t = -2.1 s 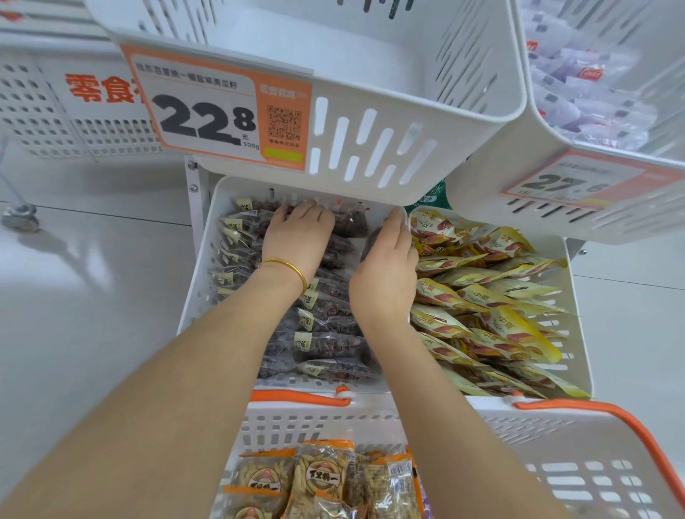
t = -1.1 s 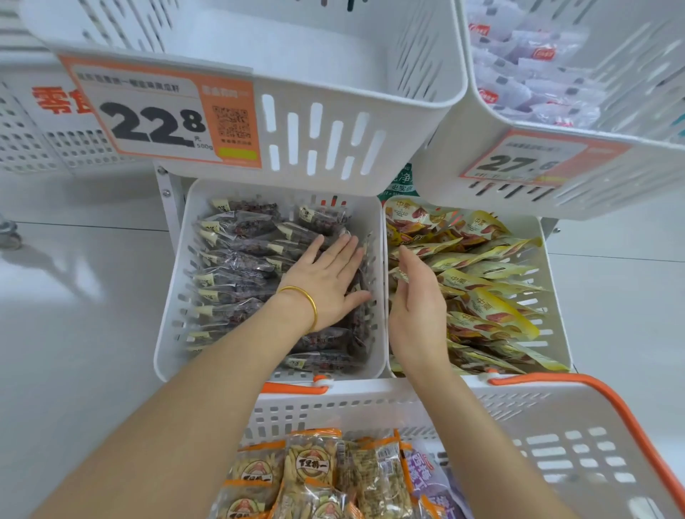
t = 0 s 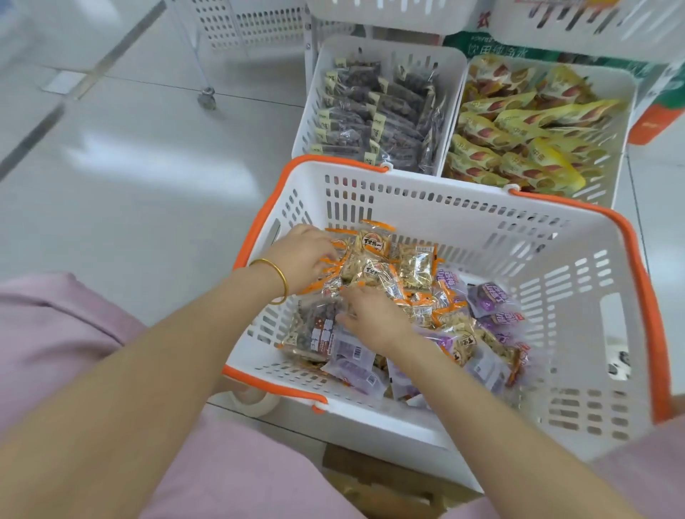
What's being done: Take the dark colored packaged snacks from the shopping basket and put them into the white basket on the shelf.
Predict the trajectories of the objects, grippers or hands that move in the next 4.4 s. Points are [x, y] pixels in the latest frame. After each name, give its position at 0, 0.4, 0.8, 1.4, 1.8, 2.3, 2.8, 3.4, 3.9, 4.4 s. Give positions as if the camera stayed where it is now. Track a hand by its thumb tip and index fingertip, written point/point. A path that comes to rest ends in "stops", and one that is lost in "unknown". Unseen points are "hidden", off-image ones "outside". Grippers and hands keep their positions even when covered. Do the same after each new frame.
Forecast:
clear packet of dark snacks: [318, 324] [319, 306] [376, 235] [379, 212] [415, 157] [472, 92] [449, 82] [446, 81] [440, 94] [440, 94]
left hand: [324, 255]/[339, 250] [319, 239]/[330, 233] [359, 214]/[357, 214] [396, 167]/[394, 172] [423, 98]/[425, 102] [408, 127]/[443, 104] [405, 127]/[428, 114] [397, 114]/[409, 88] [399, 119]/[402, 91] [394, 116]/[398, 92]
right hand: [341, 312]/[344, 299] [341, 290]/[348, 288] [412, 236]/[422, 235] [407, 185]/[404, 166] [433, 139]/[440, 140] [476, 90]/[486, 92] [448, 99]/[453, 90] [420, 89]/[447, 88] [401, 108]/[441, 87] [410, 90]/[436, 79]

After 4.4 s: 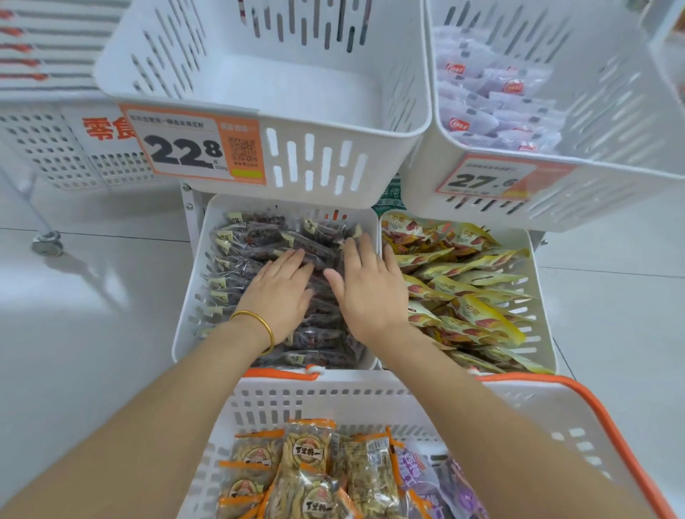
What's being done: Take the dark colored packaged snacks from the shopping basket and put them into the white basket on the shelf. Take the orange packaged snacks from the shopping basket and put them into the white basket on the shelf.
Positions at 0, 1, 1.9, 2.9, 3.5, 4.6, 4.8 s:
orange-edged snack packet: [371, 468] [371, 468] [322, 497] [351, 371] [367, 316] hidden hidden
orange-edged snack packet: hidden hidden [366, 497] [489, 507] [436, 340] hidden hidden
left hand: [312, 283]/[312, 252] outside/[334, 491] [327, 480]/[322, 480] [363, 415]/[342, 450] [454, 390]/[411, 335] [234, 222]/[226, 190] [232, 271]/[231, 238]
right hand: [330, 264]/[353, 240] [404, 515]/[380, 487] [390, 501]/[377, 469] [489, 487]/[495, 469] [445, 320]/[468, 294] [174, 97]/[195, 129] [210, 11]/[212, 36]

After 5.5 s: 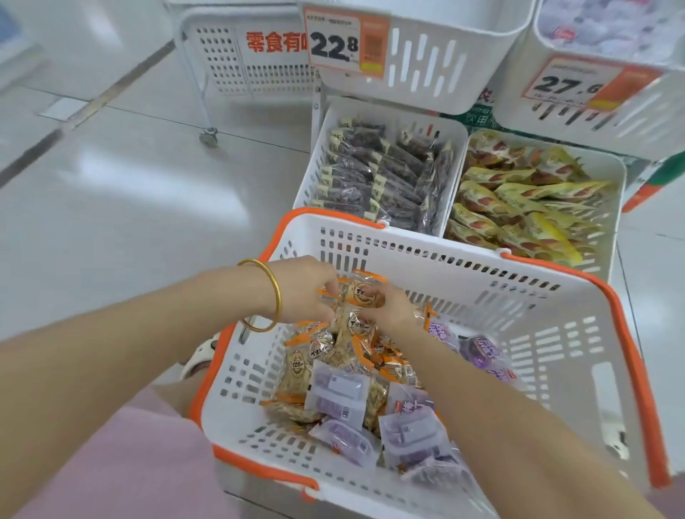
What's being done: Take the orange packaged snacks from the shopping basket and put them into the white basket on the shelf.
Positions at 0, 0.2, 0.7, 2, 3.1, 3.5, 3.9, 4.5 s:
orange-edged snack packet: [364, 292] [357, 294] [369, 284] [416, 84] outside stops
orange-edged snack packet: hidden hidden hidden hidden [317, 233] [329, 283] [329, 287] [351, 261]
left hand: [339, 308]/[340, 287] [341, 302]/[343, 281] [341, 290]/[339, 273] [420, 109]/[405, 61] [325, 112]/[316, 52] [295, 261]/[295, 221] [294, 267]/[299, 228] [330, 262]/[330, 222]
right hand: [360, 312]/[364, 291] [352, 313]/[353, 289] [381, 294]/[375, 290] [433, 60]/[426, 34] outside [359, 277]/[342, 272] [323, 288]/[350, 278] [361, 254]/[369, 256]

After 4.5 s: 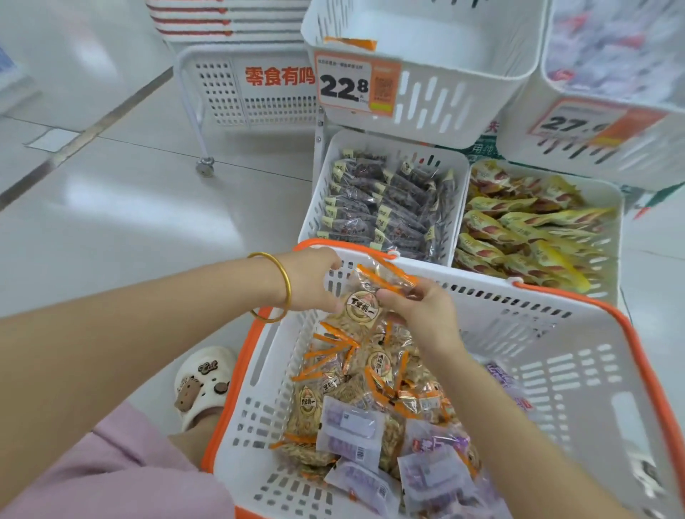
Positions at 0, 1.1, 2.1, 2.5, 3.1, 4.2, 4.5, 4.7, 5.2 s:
orange-edged snack packet: [369, 300] [400, 37] hidden hidden hidden hidden hidden hidden hidden
orange-edged snack packet: hidden hidden hidden hidden [420, 337] [390, 333] [408, 321] [436, 307] [516, 284]
orange-edged snack packet: hidden hidden hidden hidden hidden hidden [390, 343] [395, 335] [419, 313]
left hand: [348, 302]/[344, 258] [361, 109]/[346, 55] [385, 303]/[390, 260] [395, 352]/[399, 313] [424, 346]/[420, 314] [396, 351]/[389, 320] [379, 302]/[350, 300] [364, 286]/[351, 324] [404, 319]/[391, 269]
right hand: [377, 290]/[385, 292] [406, 52]/[401, 44] [443, 328]/[424, 326] [436, 369]/[414, 337] [450, 343]/[447, 342] [397, 362]/[366, 343] [418, 326]/[399, 309] [438, 313]/[427, 294] [510, 275]/[516, 250]

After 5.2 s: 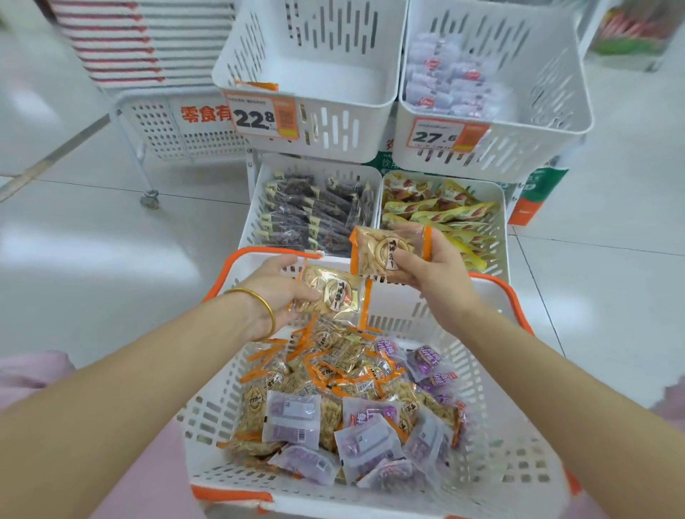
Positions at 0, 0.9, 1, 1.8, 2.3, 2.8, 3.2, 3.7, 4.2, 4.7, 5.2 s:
orange-edged snack packet: [390, 253] [329, 194] [318, 156] [290, 91] [296, 83] stops
orange-edged snack packet: [333, 294] [304, 198] [292, 157] hidden hidden hidden hidden hidden hidden hidden hidden
orange-edged snack packet: hidden hidden hidden hidden [349, 352] [349, 352] [338, 362] [347, 329] [374, 325] [364, 271] [355, 229]
orange-edged snack packet: hidden hidden hidden hidden hidden hidden hidden [325, 359] [318, 328] [320, 266] [330, 229]
left hand: [317, 299]/[308, 261] [339, 193]/[314, 184] [322, 155]/[305, 145] [302, 142]/[295, 122] [300, 216]/[299, 206] [300, 336]/[298, 322] [296, 353]/[299, 339] [325, 353]/[303, 363] [298, 315]/[311, 299] [307, 266]/[324, 249] [352, 243]/[342, 232]
right hand: [394, 250]/[392, 229] [337, 168]/[350, 150] [325, 135]/[332, 129] [313, 100]/[295, 96] [342, 100]/[315, 72] [370, 351]/[347, 334] [348, 371]/[338, 341] [360, 326]/[365, 329] [373, 314]/[376, 311] [374, 250]/[371, 255] [359, 201]/[361, 182]

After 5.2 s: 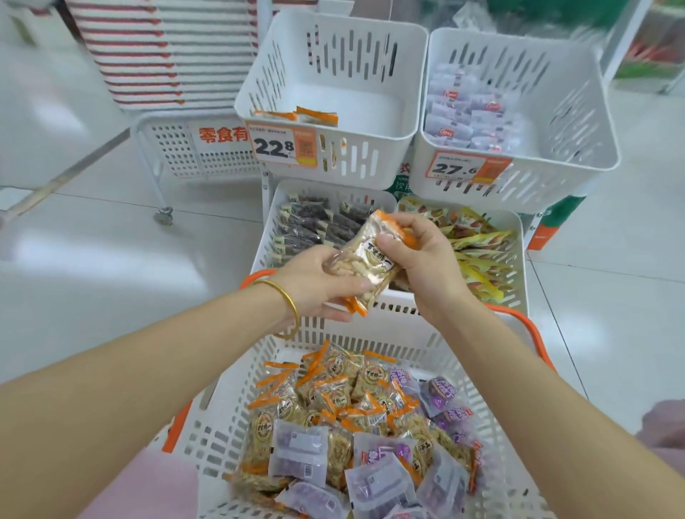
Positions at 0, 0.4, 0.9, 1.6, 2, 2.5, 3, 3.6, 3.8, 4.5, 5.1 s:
orange-edged snack packet: [371, 260] [371, 107] [355, 132] hidden hidden hidden hidden hidden hidden [354, 131] [354, 131]
orange-edged snack packet: [348, 264] [357, 111] hidden hidden hidden hidden hidden hidden hidden hidden hidden
orange-edged snack packet: hidden hidden hidden hidden [345, 394] [355, 371] [359, 375] [383, 360] [378, 343] [376, 296] [368, 88]
left hand: [371, 281]/[360, 267] [349, 174]/[328, 150] [341, 201]/[339, 189] [334, 343]/[333, 336] [329, 373]/[330, 364] [355, 368]/[356, 360] [361, 369]/[363, 362] [378, 371]/[374, 333] [384, 358]/[372, 328] [390, 319]/[365, 268] [327, 167]/[316, 110]
right hand: [378, 238]/[381, 219] [375, 97]/[377, 80] [355, 134]/[352, 141] [396, 349]/[379, 349] [368, 399]/[369, 398] [400, 389]/[395, 389] [418, 390]/[406, 395] [404, 333]/[404, 324] [385, 310]/[385, 295] [373, 273]/[382, 255] [379, 85]/[376, 67]

